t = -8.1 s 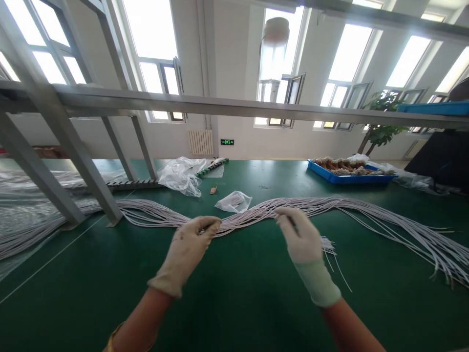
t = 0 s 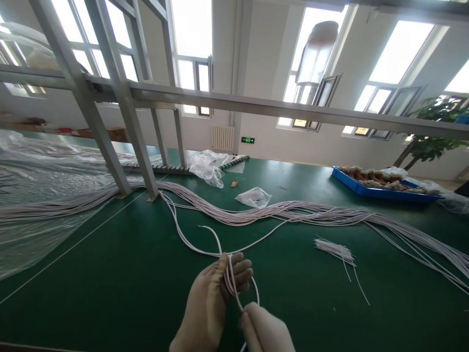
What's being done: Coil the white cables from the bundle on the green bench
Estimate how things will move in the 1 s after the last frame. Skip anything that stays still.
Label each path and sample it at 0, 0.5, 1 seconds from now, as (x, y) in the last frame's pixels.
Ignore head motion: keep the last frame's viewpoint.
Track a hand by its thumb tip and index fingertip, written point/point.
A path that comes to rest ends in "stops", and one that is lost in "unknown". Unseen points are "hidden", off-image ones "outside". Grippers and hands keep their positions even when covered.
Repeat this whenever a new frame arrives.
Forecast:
white cable: (231, 278) (242, 296) (216, 271)
left hand: (228, 266)/(235, 264) (253, 296)/(249, 288) (214, 254)/(227, 255)
right hand: (242, 312)/(239, 331) (262, 250)/(260, 267) unknown

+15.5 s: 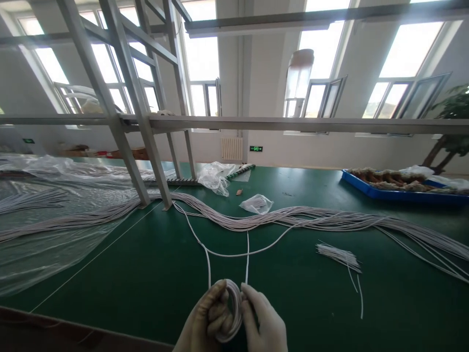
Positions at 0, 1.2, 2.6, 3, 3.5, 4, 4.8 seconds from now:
white cable: (230, 311) (246, 310) (251, 320) (257, 302) (256, 305) (255, 307) (261, 323)
white twist tie: (361, 296) (361, 296) (361, 296) (361, 296) (360, 288) (375, 300) (255, 300)
left hand: (223, 317)/(218, 292) (249, 292)/(244, 298) (255, 287)/(258, 294) (264, 282)/(265, 292) unknown
right hand: (245, 300)/(239, 287) (261, 307)/(256, 289) (256, 311)/(252, 315) unknown

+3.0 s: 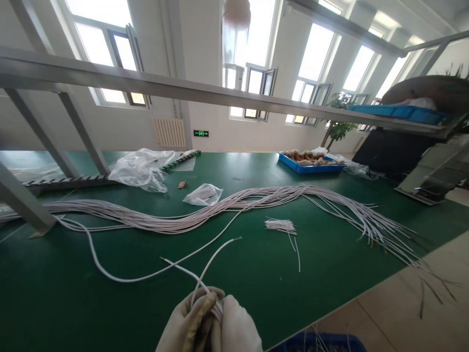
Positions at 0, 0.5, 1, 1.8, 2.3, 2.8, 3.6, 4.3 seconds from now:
white cable: (210, 315) (210, 317) (209, 320) (216, 338) (217, 335) (214, 336) (211, 341) (200, 338)
white twist tie: (298, 254) (297, 249) (307, 254) (205, 324) (210, 335) (219, 291) (203, 300) (203, 295)

